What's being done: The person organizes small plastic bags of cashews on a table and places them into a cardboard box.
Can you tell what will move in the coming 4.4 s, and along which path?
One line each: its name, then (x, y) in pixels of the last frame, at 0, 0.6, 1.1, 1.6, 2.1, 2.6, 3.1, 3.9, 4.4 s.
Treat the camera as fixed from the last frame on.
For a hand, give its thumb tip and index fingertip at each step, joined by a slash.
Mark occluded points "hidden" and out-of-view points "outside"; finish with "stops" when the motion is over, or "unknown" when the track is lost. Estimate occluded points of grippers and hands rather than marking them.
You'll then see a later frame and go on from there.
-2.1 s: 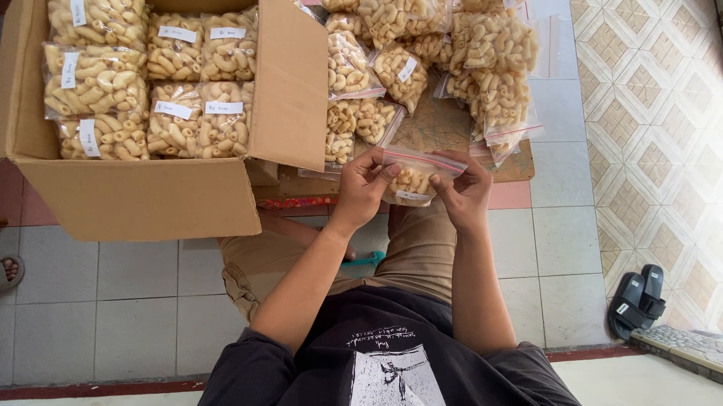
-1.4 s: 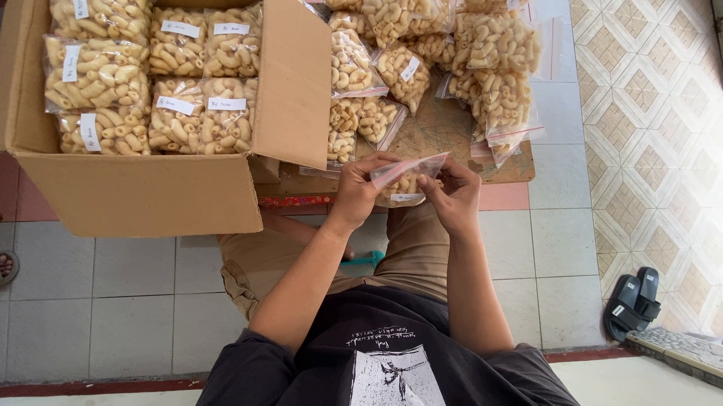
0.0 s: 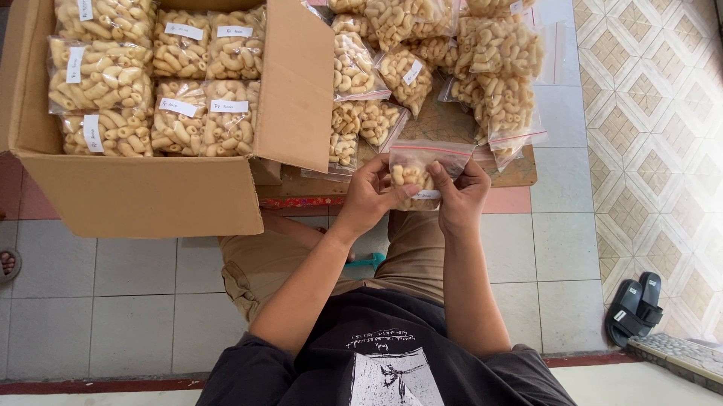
labeled clear zip bag of cashews: (420, 179) (417, 179) (410, 185) (408, 181) (405, 175) (405, 176) (407, 178) (401, 172) (402, 171)
left hand: (420, 191)/(411, 166) (415, 186)/(401, 147) (412, 184)/(389, 133) (410, 191)/(394, 140) (403, 177)/(387, 149) (399, 175)/(386, 146) (404, 182)/(390, 165) (395, 176)/(383, 156) (391, 175)/(384, 155)
right hand: (429, 165)/(435, 164) (452, 173)/(465, 160) (410, 185)/(417, 156) (414, 189)/(442, 146) (416, 181)/(442, 143) (442, 170)/(448, 148) (421, 167)/(440, 147) (421, 174)/(432, 147) (425, 170)/(429, 149)

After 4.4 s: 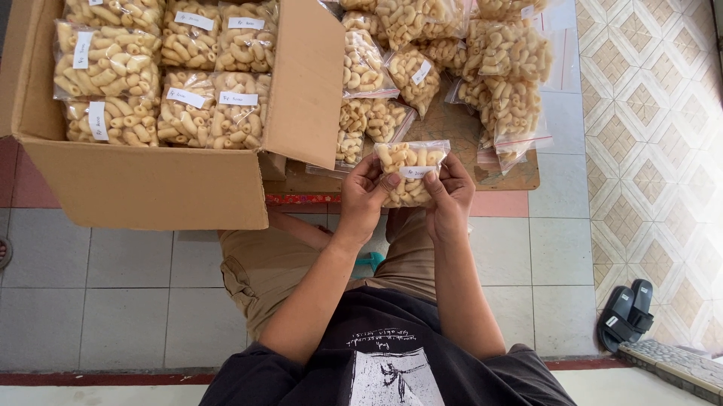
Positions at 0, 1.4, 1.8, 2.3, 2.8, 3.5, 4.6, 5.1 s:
labeled clear zip bag of cashews: (410, 173) (411, 171) (414, 171) (386, 149) (279, 85) (96, 104) (127, 134) (115, 128)
left hand: (400, 176)/(393, 156) (399, 179)/(387, 152) (401, 184)/(386, 156) (349, 180)/(337, 148) (240, 194)/(234, 173) outside (32, 119)/(38, 103) (55, 130)/(57, 106)
right hand: (433, 172)/(437, 151) (424, 178)/(433, 156) (429, 180)/(438, 159) (398, 154)/(402, 138) (246, 79)/(257, 66) (19, 92)/(33, 85) (62, 146)/(38, 112) (85, 157)/(57, 133)

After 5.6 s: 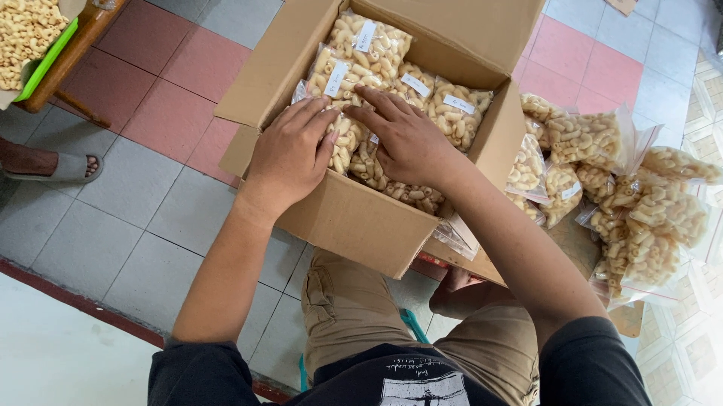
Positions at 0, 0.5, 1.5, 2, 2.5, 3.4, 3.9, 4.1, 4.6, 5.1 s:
labeled clear zip bag of cashews: (337, 133) (337, 133) (317, 113) stops
labeled clear zip bag of cashews: (535, 214) (535, 214) (535, 214) (535, 214) (535, 214) (540, 216) (565, 232) (583, 256) (596, 276) (575, 285)
left hand: (331, 132)/(334, 111) (338, 144)/(332, 115) (418, 151)/(423, 127) (593, 264)/(602, 250) (544, 260)/(546, 250) (527, 262)/(546, 247) (563, 243)/(563, 236) (579, 239)/(581, 242) (610, 269)/(594, 264) (570, 272)/(572, 273)
right hand: (390, 143)/(350, 107) (387, 147)/(348, 102) (429, 192)/(415, 171) (598, 251)/(602, 233) (554, 242)/(559, 226) (549, 231)/(556, 230) (578, 243)/(594, 247) (590, 266)/(592, 236) (601, 263)/(588, 273) (574, 278)/(582, 269)

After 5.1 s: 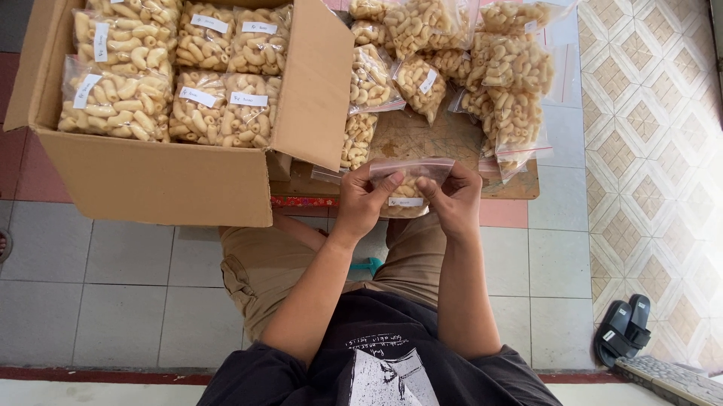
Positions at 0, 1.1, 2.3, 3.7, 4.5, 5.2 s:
left hand: (400, 178)/(403, 178) (399, 181)/(399, 163) (412, 197)/(388, 147) (402, 185)/(394, 163) (386, 176)/(386, 162) (384, 173)/(384, 164)
right hand: (412, 182)/(422, 170) (447, 160)/(462, 146) (428, 188)/(435, 155) (445, 172)/(447, 153) (430, 166)/(428, 158) (430, 167)/(427, 165)

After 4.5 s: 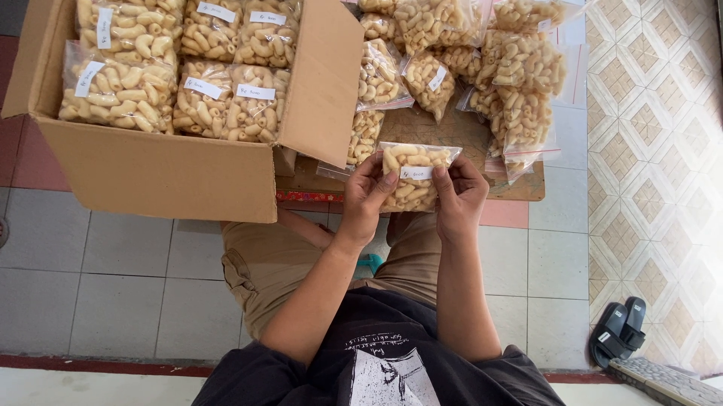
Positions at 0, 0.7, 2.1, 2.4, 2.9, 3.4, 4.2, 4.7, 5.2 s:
labeled clear zip bag of cashews: (415, 176) (413, 178) (414, 173) (396, 161) (288, 78) (224, 32) (213, 26) (215, 27) (221, 25)
left hand: (394, 175)/(394, 160) (393, 172)/(393, 162) (398, 175)/(391, 152) (373, 158)/(368, 136) (241, 95)/(228, 51) (191, 66)/(157, 9) (180, 69)/(167, 24) (179, 68)/(175, 15) (173, 69)/(176, 11)
right hand: (441, 166)/(438, 158) (440, 167)/(436, 165) (422, 181)/(443, 154) (412, 184)/(428, 135) (298, 96)/(304, 34) (214, 15)/outside (229, 59)/(188, 5) (219, 68)/outside (235, 54)/(212, 0)

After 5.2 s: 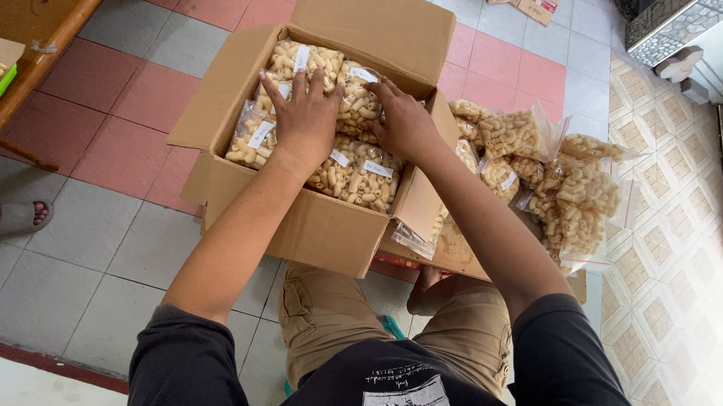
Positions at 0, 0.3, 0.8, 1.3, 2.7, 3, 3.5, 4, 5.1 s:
labeled clear zip bag of cashews: (467, 156) (467, 156) (467, 156) (467, 156) (499, 226) (501, 257) (493, 266) (486, 266) (487, 254)
left hand: (317, 127)/(335, 87) (345, 131)/(348, 92) (475, 219)/(476, 184) (522, 275)/(510, 248) (500, 237)/(498, 236) (517, 245)/(516, 250) (515, 264)/(511, 260) (516, 269)/(513, 263) (511, 257)/(510, 255)
right hand: (374, 128)/(370, 87) (376, 130)/(381, 95) (494, 180)/(502, 163) (504, 213)/(514, 200) (537, 242)/(542, 241) (547, 253)/(555, 246) (519, 260)/(528, 251) (517, 263)/(537, 245) (524, 260)/(562, 237)

